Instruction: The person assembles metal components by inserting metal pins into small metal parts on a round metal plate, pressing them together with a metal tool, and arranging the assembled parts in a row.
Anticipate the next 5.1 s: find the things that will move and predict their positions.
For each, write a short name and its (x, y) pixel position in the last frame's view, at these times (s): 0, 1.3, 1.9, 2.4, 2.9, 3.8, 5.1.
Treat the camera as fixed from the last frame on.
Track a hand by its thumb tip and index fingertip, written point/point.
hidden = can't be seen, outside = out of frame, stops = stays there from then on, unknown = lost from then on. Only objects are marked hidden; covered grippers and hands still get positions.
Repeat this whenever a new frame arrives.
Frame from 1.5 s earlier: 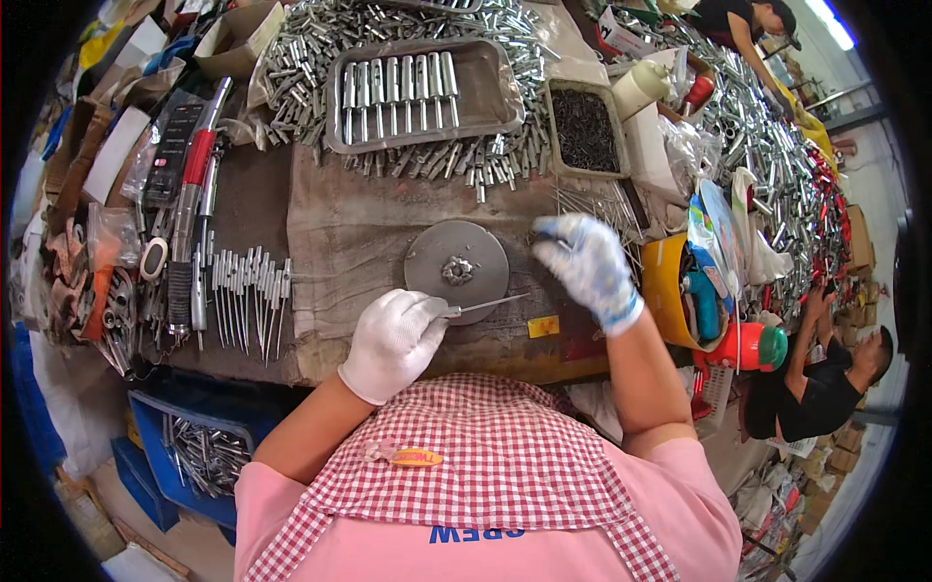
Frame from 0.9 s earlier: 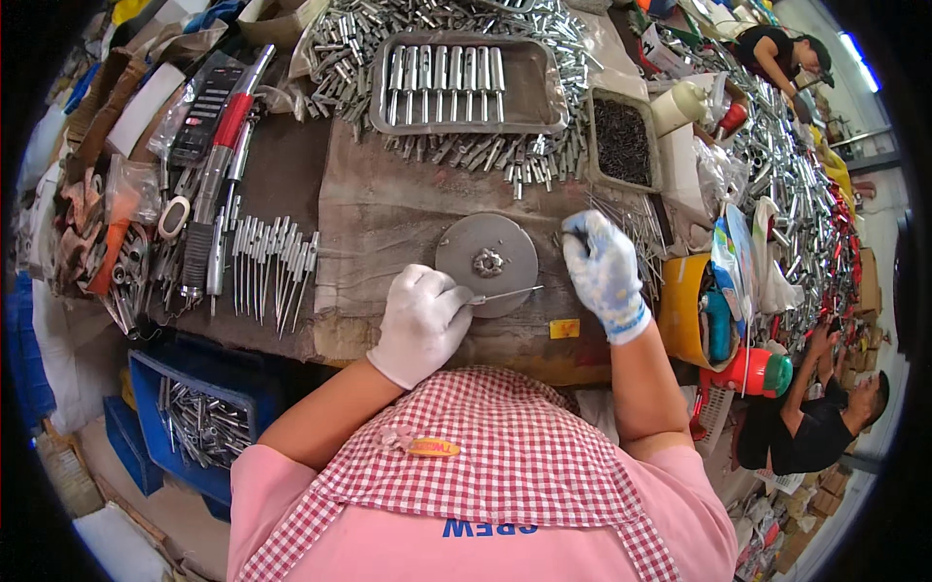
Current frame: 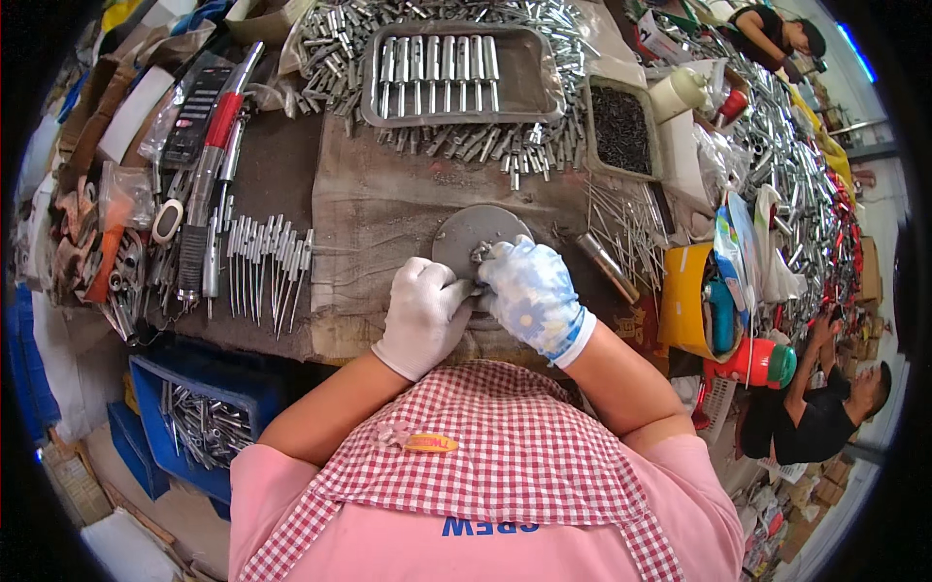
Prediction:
thin rod with metal sleeve: (478, 291) hidden hidden hidden (309, 278) stops
thin metal rod: hidden hidden (568, 240) (495, 271) (493, 279) (500, 280) (484, 283)
small slotted metal sleeve: hidden hidden hidden (400, 226) (467, 283) stops
left hand: (463, 301)/(470, 286) (381, 136)/(364, 128) (362, 135)/(351, 111) (392, 235)/(389, 226) (450, 295)/(448, 285) (459, 294)/(463, 282) (466, 294)/(472, 281)
right hand: (491, 299)/(495, 289) (628, 205)/(636, 197) (576, 245)/(578, 235) (514, 284)/(507, 268) (510, 287)/(506, 274) (513, 280)/(511, 249) (489, 299)/(484, 284)

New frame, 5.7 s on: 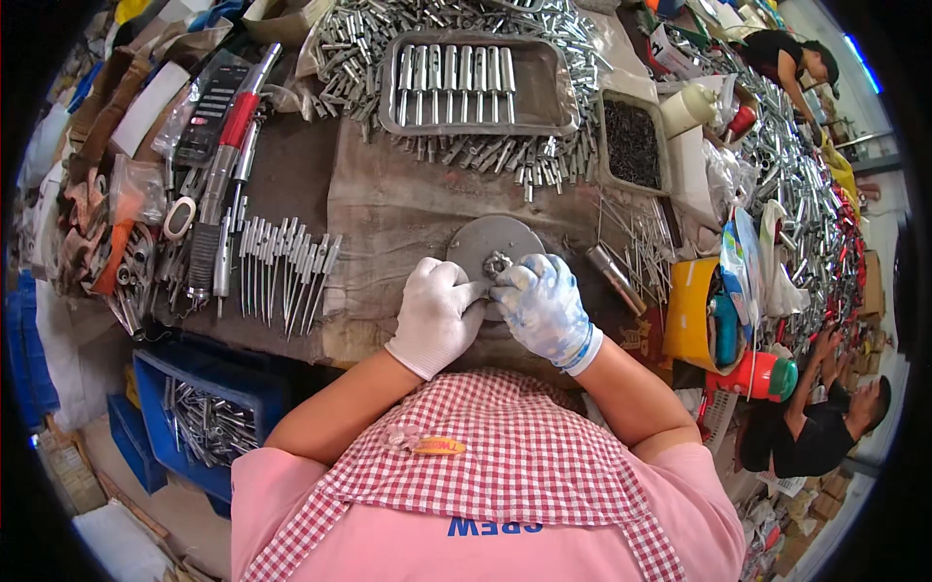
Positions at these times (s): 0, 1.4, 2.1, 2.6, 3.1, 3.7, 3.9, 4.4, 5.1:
metal cylinder hammering tool: (616, 278) (616, 278) (603, 291) (540, 310) (604, 288) (597, 293) (593, 292) (618, 285) (618, 285)
thin metal rod: (492, 292) hidden (534, 297) (512, 289) (400, 324) (384, 311) (379, 314) (348, 315) (348, 315)
small slotted metal sleeve: (482, 294) hidden (489, 293) (491, 285) (385, 288) (343, 253) hidden hidden hidden
left hand: (477, 302)/(483, 291) (460, 293)/(465, 290) (478, 297)/(484, 286) (479, 297)/(485, 284) (378, 273)/(389, 273) (340, 258)/(345, 231) (345, 262)/(355, 241) (356, 260)/(360, 232) (356, 261)/(354, 238)
right hand: (503, 299)/(503, 294) (482, 304)/(483, 282) (580, 316)/(616, 262) (536, 340)/(554, 283) (607, 315)/(619, 274) (613, 276)/(620, 269) (616, 273)/(618, 269) (611, 277)/(611, 268) (555, 290)/(557, 282)

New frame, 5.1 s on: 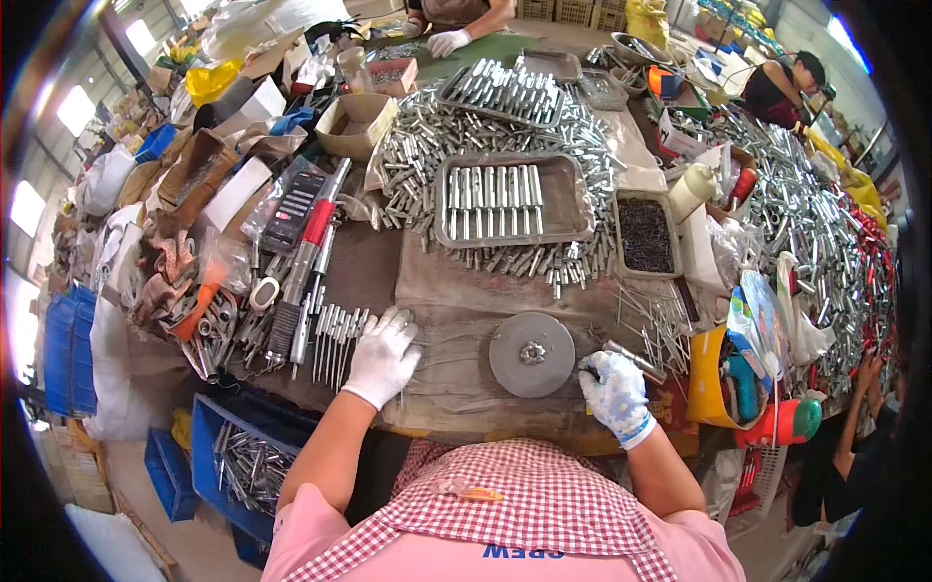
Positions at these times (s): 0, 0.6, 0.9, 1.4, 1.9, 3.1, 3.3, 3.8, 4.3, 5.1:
thin metal rod: hidden hidden hidden hidden hidden (565, 397) (566, 382) (546, 390) (544, 401) (554, 378)
left hand: (415, 350)/(413, 331) (420, 171)/(403, 145) (432, 191)/(429, 178) (429, 250)/(426, 235) (446, 302)/(458, 280) (426, 288)/(404, 269) (432, 280)/(419, 264) (510, 396)/(520, 384) (515, 408)/(525, 395) (520, 390)/(520, 383)
right hand: (583, 373)/(584, 366) (575, 394)/(572, 385) (566, 397)/(565, 387) (562, 394)/(563, 386) (565, 396)/(562, 387) (571, 406)/(571, 385) (571, 390)/(566, 376) (560, 400)/(555, 387) (559, 408)/(554, 401) (594, 321)/(599, 321)

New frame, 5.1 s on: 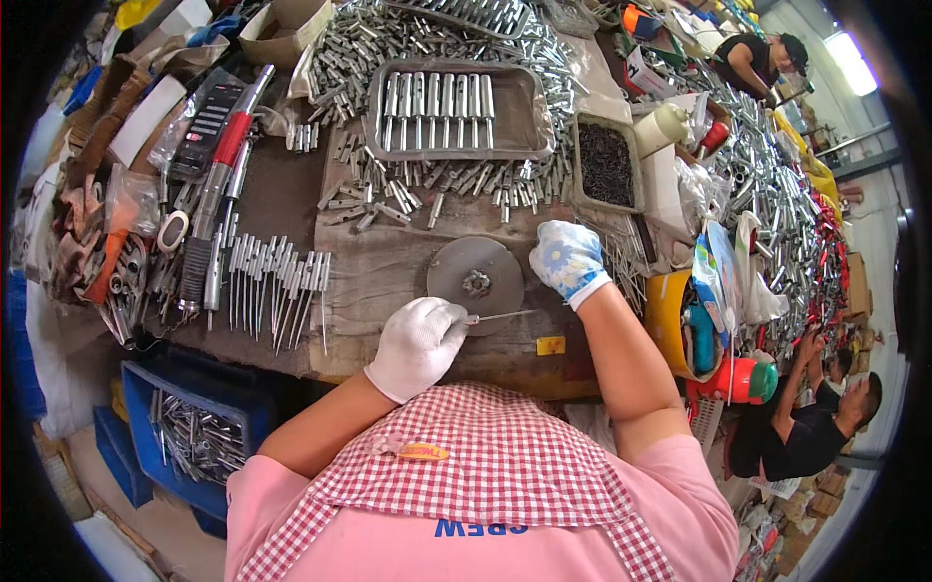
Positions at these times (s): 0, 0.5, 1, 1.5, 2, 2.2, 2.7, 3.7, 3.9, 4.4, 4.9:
thin metal rod: (504, 316) (485, 314) (473, 311) (471, 317) (412, 323) (388, 326) (329, 331) stops
small slotted metal sleeve: (469, 320) (465, 315) (460, 311) (461, 317) (414, 305) (394, 300) (346, 286) stops
left hand: (461, 327)/(462, 318) (456, 321)/(458, 312) (454, 327)/(461, 312) (458, 324)/(462, 312) (351, 291)/(362, 292) (331, 277)/(336, 281) (332, 196)/(319, 174) (451, 319)/(451, 313) (454, 331)/(456, 318) (454, 328)/(455, 317) (450, 319)/(449, 311)
right hand: (539, 250)/(544, 249) (504, 321)/(491, 312) (475, 329)/(473, 317) (475, 340)/(474, 317) (544, 296)/(544, 279) (588, 251)/(600, 235) (606, 221)/(607, 213) (503, 330)/(497, 317) (506, 331)/(501, 323) (532, 269)/(537, 258) (543, 252)/(548, 251)

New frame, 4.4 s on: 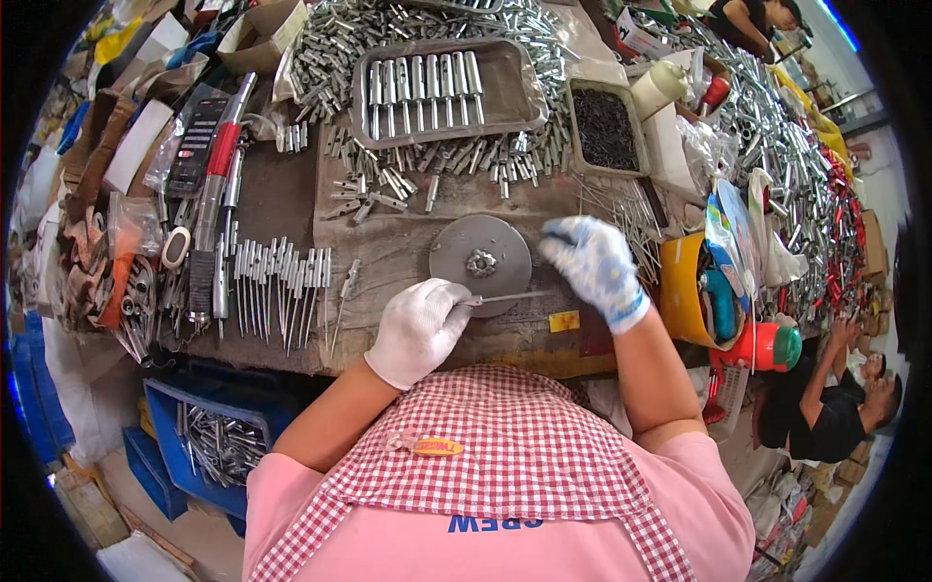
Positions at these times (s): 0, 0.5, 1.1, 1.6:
thin metal rod: (510, 297) (507, 289) (504, 288) (484, 299)
right hand: (541, 244)/(546, 232) (553, 226)/(558, 224) (528, 264)/(513, 243) (491, 304)/(485, 294)

